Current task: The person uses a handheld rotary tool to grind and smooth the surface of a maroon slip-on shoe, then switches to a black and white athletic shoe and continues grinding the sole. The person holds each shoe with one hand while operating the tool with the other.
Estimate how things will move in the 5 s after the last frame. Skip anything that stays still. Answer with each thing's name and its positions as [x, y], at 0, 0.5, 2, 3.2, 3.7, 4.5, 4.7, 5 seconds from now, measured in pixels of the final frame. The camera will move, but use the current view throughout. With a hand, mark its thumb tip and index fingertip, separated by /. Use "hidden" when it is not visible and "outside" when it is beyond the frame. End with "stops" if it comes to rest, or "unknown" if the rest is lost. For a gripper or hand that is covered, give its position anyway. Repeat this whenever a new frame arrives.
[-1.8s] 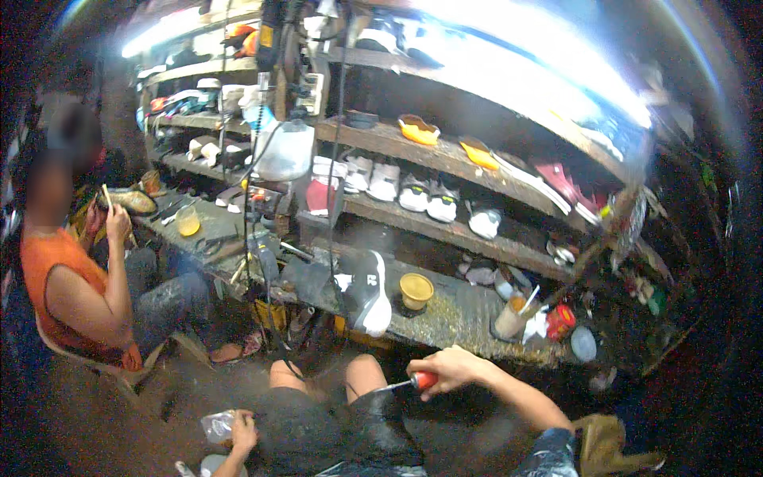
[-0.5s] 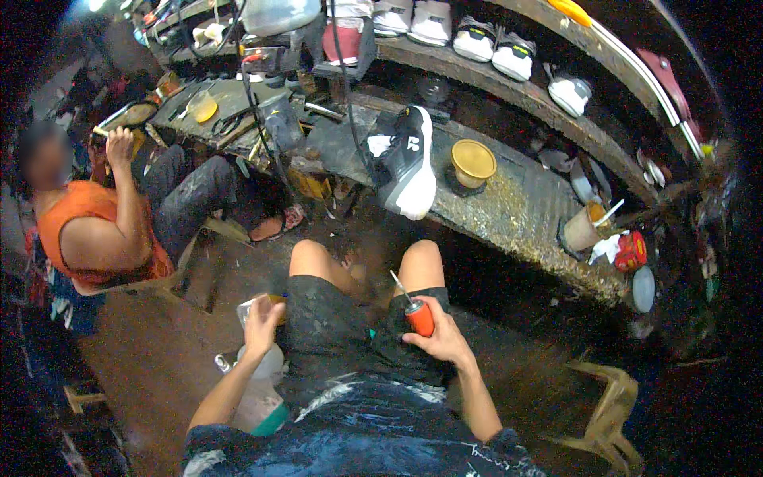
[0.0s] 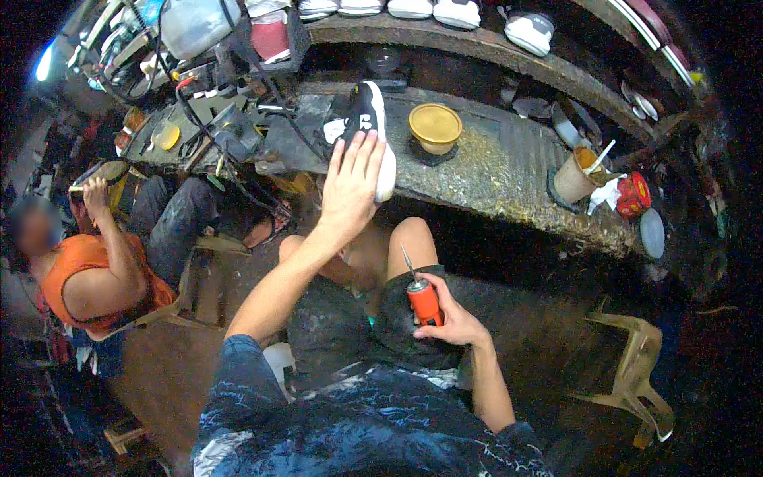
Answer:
orange handheld rotary tool: [424, 302] [437, 301] [338, 344] [349, 354] [346, 357] [405, 210] [434, 213] [394, 311]
black and white athletic shoe: [370, 137] [308, 227] [279, 329] [289, 323] [287, 322] [301, 280] [301, 279] [311, 281]
left hand: [369, 193]/[381, 139] [322, 300]/[268, 227] [304, 367]/[275, 325] [317, 361]/[287, 322] [316, 355]/[288, 320] [326, 314]/[301, 279] [326, 316]/[302, 284] [330, 319]/[318, 294]
right hand: [413, 336]/[418, 278] [425, 335]/[433, 272] [316, 364]/[310, 320] [327, 370]/[330, 326] [324, 378]/[324, 327] [385, 232]/[399, 197] [404, 233]/[425, 201] [362, 326]/[395, 311]

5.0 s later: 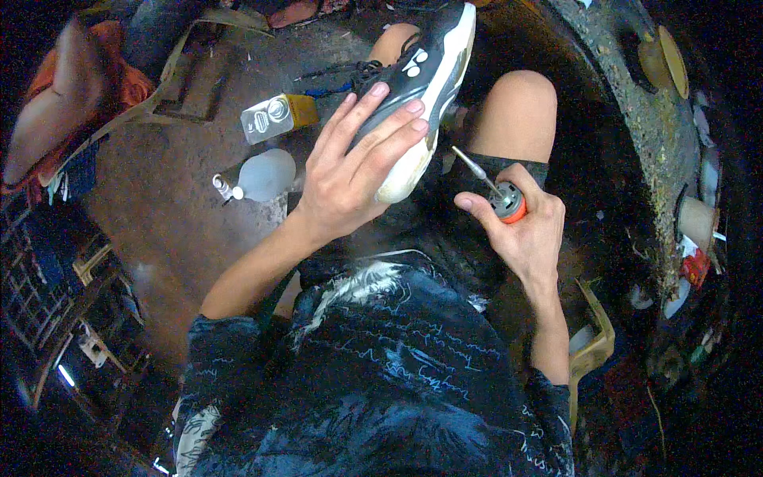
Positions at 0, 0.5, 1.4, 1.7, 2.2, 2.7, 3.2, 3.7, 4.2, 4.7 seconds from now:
orange handheld rotary tool: [507, 202] [496, 196] [499, 190] [493, 193] [488, 202] [496, 203] [488, 210] [496, 198] [487, 211] [495, 204]
black and white athletic shoe: [420, 99] [427, 107] [429, 106] [434, 107] [431, 107] [422, 104] stops
left hand: [402, 163]/[420, 125] [414, 164]/[427, 126] [415, 165]/[426, 114] [422, 166]/[433, 112] [423, 163]/[435, 112] [419, 157]/[435, 113] [415, 156]/[436, 116] stops
right hand: [455, 199]/[502, 198] [442, 189]/[495, 194] [447, 186]/[490, 184] [439, 189]/[484, 182] [432, 199]/[487, 198] [441, 196]/[494, 197] [435, 208]/[490, 204] [444, 192]/[492, 191] [435, 208]/[487, 201] [441, 199]/[492, 197]

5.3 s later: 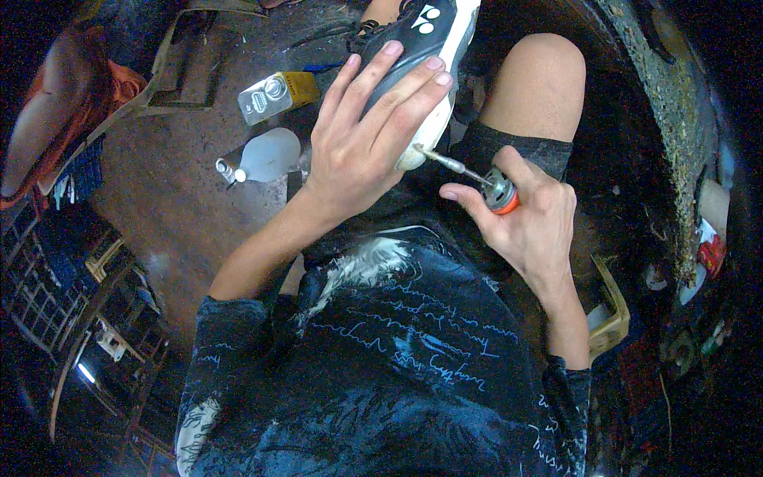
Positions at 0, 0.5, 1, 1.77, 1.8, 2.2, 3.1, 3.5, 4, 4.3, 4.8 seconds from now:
orange handheld rotary tool: [498, 191] [507, 186] [510, 187] [517, 177] [521, 173] [514, 171] [505, 189] [507, 188] [536, 167] [544, 114] [535, 124]
black and white athletic shoe: [424, 69] [428, 72] [424, 68] [423, 69] [423, 69] [441, 72] [439, 66] [439, 58] [438, 85] [454, 77] [451, 74]
left hand: [422, 123]/[448, 81] [423, 120]/[454, 87] [424, 123]/[448, 79] [419, 127]/[443, 80] [419, 128]/[442, 79] [430, 134]/[443, 73] [427, 119]/[467, 68] [424, 102]/[477, 50] [415, 120]/[475, 64] [440, 115]/[479, 47] [455, 107]/[468, 58]
right hand: [442, 191]/[502, 182] [454, 183]/[509, 178] [453, 180]/[509, 178] [460, 172]/[513, 169] [463, 169]/[515, 167] [457, 168]/[509, 164] [451, 186]/[508, 177] [455, 182]/[510, 178] [484, 161]/[523, 170] [473, 118]/[516, 103] [491, 110]/[521, 99]

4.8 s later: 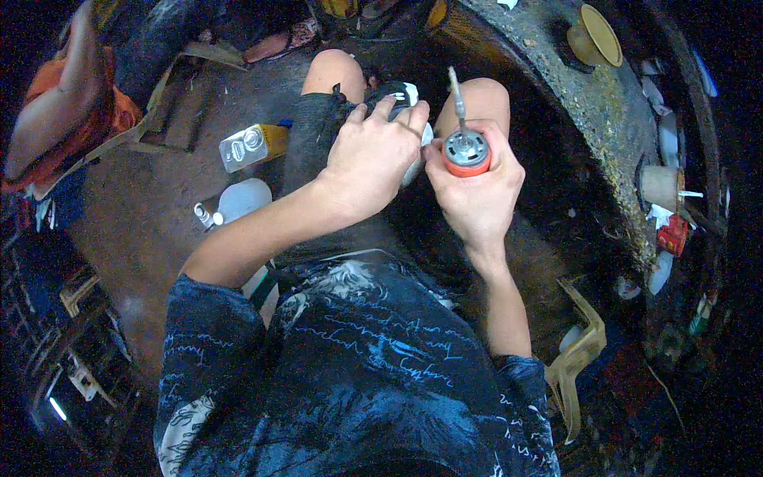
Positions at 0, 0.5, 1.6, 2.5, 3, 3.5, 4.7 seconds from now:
orange handheld rotary tool: [466, 153] [465, 151] [589, 113] [477, 190] [472, 184] [467, 191] [470, 181]
left hand: [403, 150]/[412, 108] [395, 151]/[413, 101] [372, 176]/[405, 111] [377, 170]/[410, 116] [376, 174]/[410, 116] [382, 171]/[412, 118] [385, 171]/[411, 114]
right hand: [430, 147]/[453, 135] [434, 148]/[457, 134] [575, 108]/[599, 108] [429, 191]/[471, 187] [423, 184]/[470, 185] [418, 196]/[459, 180] [423, 187]/[464, 181]

